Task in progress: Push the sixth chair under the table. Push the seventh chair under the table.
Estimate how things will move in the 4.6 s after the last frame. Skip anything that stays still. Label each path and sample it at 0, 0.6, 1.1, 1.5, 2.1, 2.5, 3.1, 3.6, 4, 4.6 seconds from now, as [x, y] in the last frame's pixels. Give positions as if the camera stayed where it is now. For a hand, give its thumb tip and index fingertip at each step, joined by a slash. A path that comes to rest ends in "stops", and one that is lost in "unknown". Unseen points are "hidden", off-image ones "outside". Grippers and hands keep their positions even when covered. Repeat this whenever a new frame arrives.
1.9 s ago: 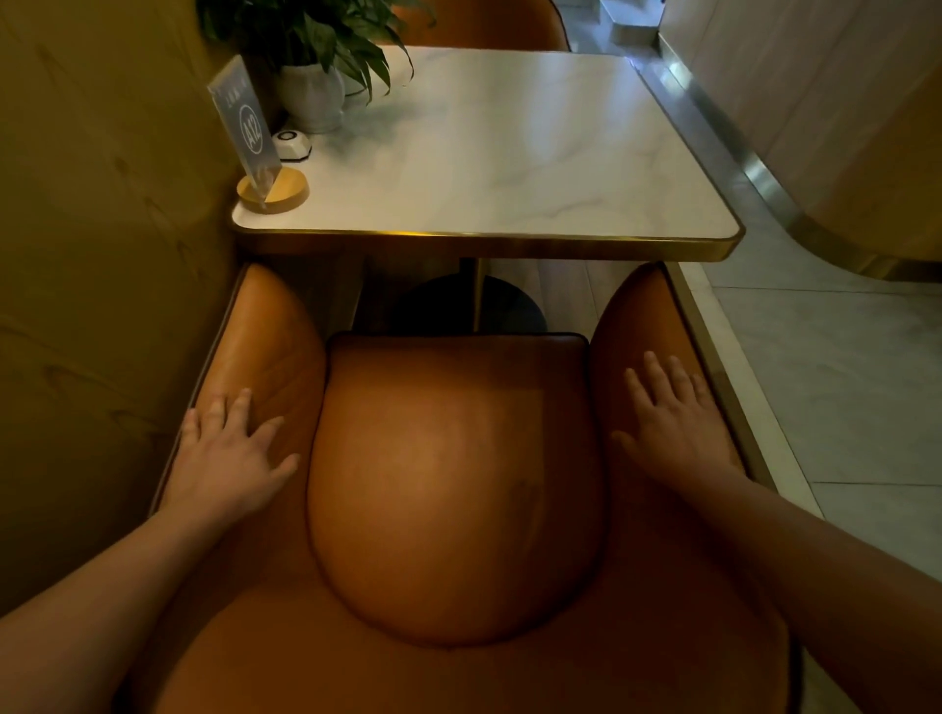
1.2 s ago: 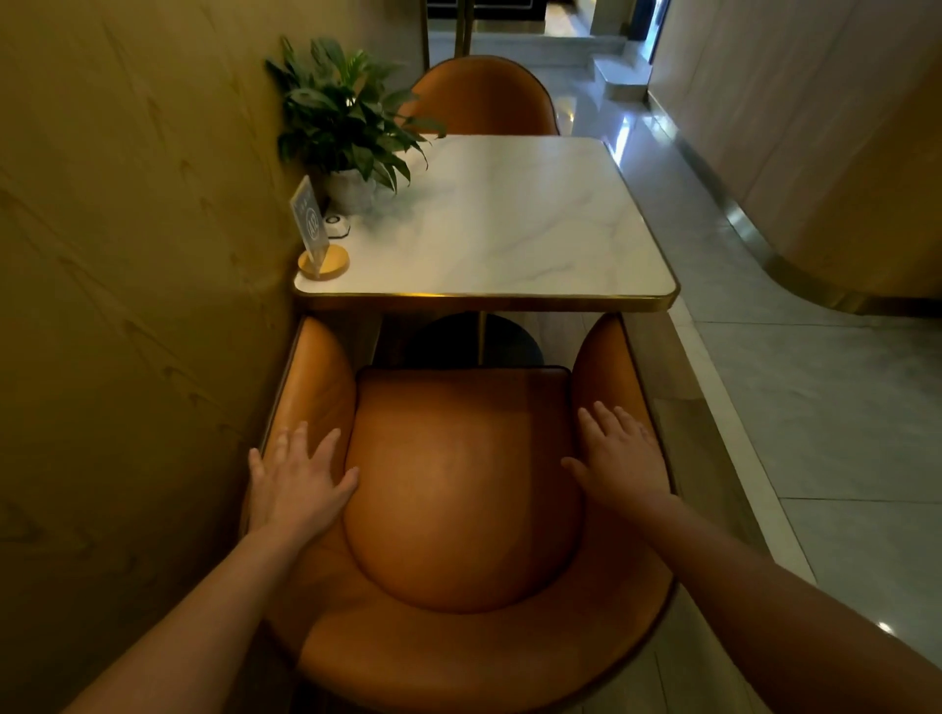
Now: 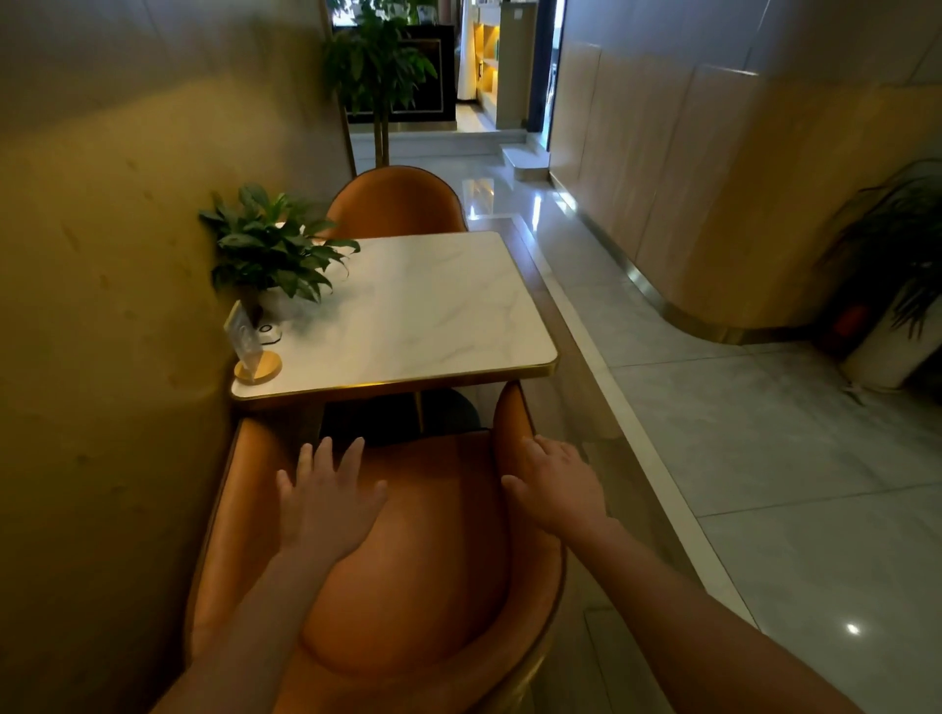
left hand: [390, 473]/[362, 430] [614, 368]/[577, 331] [629, 295]/[596, 270] [619, 257]/[588, 242] [596, 198]/[571, 189] [554, 171]/[532, 165] [520, 150]/[501, 145] [493, 144]/[476, 140] [458, 141]/[442, 142] [433, 148]/[422, 148]
right hand: [509, 468]/[529, 427] [713, 376]/[717, 341] [692, 293]/[692, 270] [668, 243]/[662, 230] [626, 180]/[615, 173] [574, 155]/[565, 150] [530, 134]/[522, 134] [495, 129]/[484, 127] [459, 126]/[446, 124] [423, 137]/[409, 139]

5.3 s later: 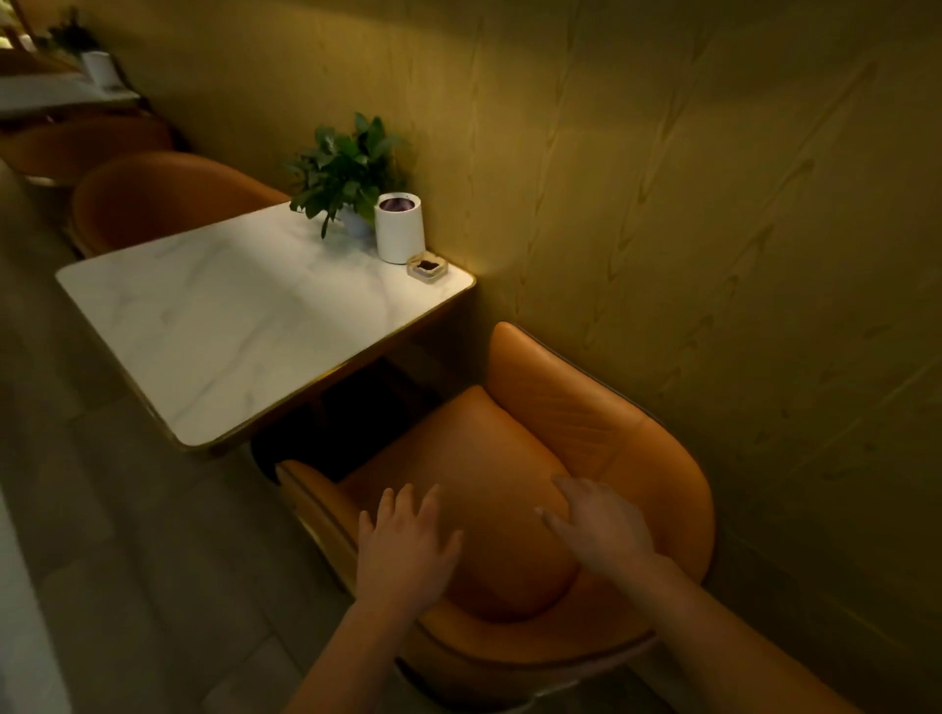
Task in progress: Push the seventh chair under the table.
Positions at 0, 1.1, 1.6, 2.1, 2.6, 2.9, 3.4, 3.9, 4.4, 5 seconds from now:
left hand: [463, 523]/[437, 474] [571, 612]/[530, 574] [565, 616]/[521, 570] [565, 575]/[527, 545] [551, 568]/[517, 534] [527, 558]/[494, 531] [542, 567]/[532, 576] [494, 562]/[485, 562] [511, 536]/[502, 550] [513, 512]/[490, 523]
right hand: [539, 501]/[552, 470] [634, 528]/[631, 516] [658, 527]/[655, 524] [645, 488]/[632, 481] [640, 482]/[622, 471] [622, 482]/[606, 473] [620, 485]/[630, 503] [598, 478]/[592, 481] [604, 445]/[595, 454] [586, 423]/[578, 430]

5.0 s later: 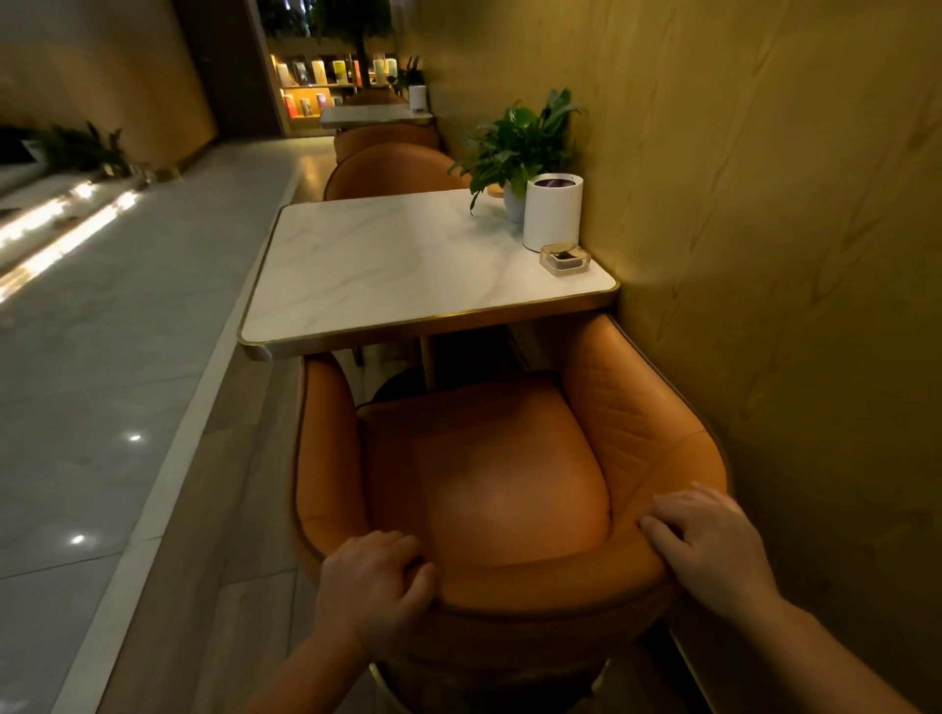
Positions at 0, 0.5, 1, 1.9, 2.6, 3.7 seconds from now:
left hand: [433, 564]/[418, 564] [424, 549]/[415, 552] [433, 539]/[416, 555] [489, 518]/[473, 516] [478, 505]/[466, 507] [484, 515]/[460, 554]
right hand: [645, 506]/[632, 513] [646, 503]/[624, 515] [592, 496]/[608, 516] [590, 478]/[587, 479] [578, 472]/[574, 470] [587, 479]/[582, 466]

